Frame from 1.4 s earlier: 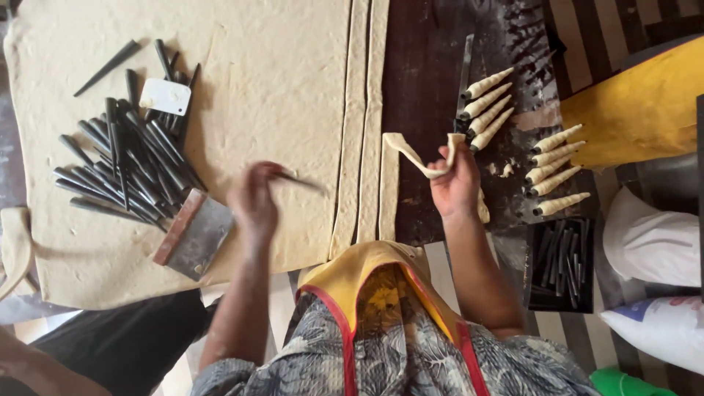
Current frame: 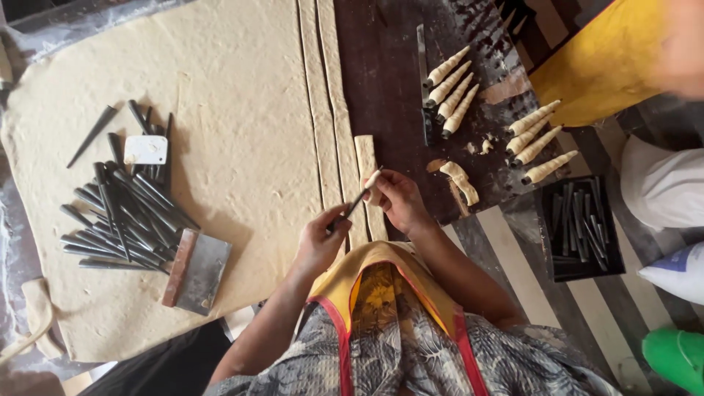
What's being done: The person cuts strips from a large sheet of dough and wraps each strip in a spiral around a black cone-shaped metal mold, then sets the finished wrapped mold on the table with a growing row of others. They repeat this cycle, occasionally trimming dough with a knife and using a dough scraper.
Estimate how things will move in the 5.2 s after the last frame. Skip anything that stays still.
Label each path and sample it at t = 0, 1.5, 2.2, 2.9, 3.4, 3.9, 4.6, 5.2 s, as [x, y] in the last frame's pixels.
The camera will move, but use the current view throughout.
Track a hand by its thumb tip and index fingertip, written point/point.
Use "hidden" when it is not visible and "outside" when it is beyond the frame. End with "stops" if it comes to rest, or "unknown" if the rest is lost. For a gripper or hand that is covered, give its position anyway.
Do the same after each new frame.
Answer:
black cone mold: [356, 201] [373, 198] [373, 196] [370, 188] [384, 190] [388, 190] [398, 182] [401, 181]
long dough strip: [374, 187] [384, 179] [391, 175] [392, 177] [401, 186] [402, 186] [405, 179] [405, 179]
left hand: [348, 221]/[352, 212] [360, 216]/[367, 210] [353, 208]/[358, 201] [338, 202]/[346, 195] [341, 197]/[347, 194] [350, 198]/[351, 199] [354, 199]/[356, 198] [357, 201]/[358, 196]
right hand: [380, 179]/[372, 177] [385, 187]/[374, 184] [383, 186]/[372, 180] [379, 191]/[373, 179] [380, 199]/[375, 179] [381, 200]/[377, 183] [379, 199]/[372, 182] [373, 203]/[365, 189]

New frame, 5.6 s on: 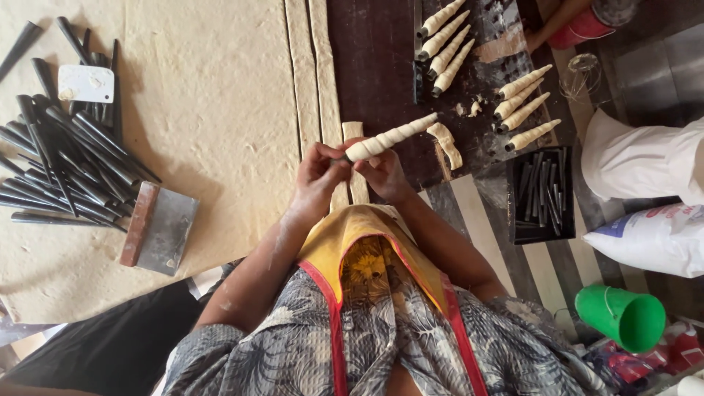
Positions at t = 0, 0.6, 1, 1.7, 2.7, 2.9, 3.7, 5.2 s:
black cone mold: [385, 141] [387, 143] [385, 140] [363, 162] [444, 137] [484, 130] [495, 71] [495, 71]
long dough strip: [389, 139] [390, 141] [389, 138] [368, 160] [445, 136] [485, 129] [496, 70] [496, 70]
short dough strip: [353, 133] [353, 133] [353, 133] [353, 133] [353, 133] [353, 133] [353, 133] [391, 134]
left hand: [341, 160]/[340, 158] [341, 163]/[338, 159] [341, 162]/[336, 159] [354, 179]/[346, 152] [430, 162]/[426, 135] [469, 148]/[471, 123] [427, 143]/[424, 125] [94, 117]/[73, 100]
right hand: [356, 163]/[349, 145] [355, 166]/[346, 148] [353, 167]/[345, 149] [336, 185]/[332, 172] [413, 167]/[408, 158] [454, 158]/[455, 146] [468, 145]/[463, 141] [406, 123]/[399, 119]

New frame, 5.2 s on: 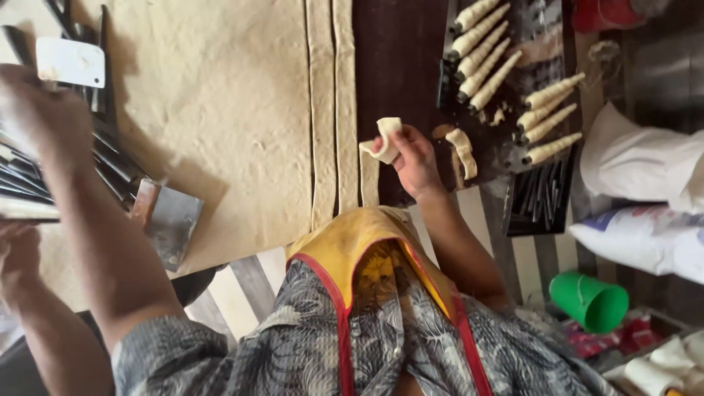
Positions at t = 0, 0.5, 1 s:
short dough strip: [383, 142] [370, 138] [369, 145]
black cone mold: hidden [334, 159] [354, 160]
left hand: [59, 102]/[34, 82] [316, 174]/[321, 156] [336, 180]/[335, 167]
right hand: [399, 129]/[392, 124] [383, 132]/[377, 123] [383, 139]/[375, 132]

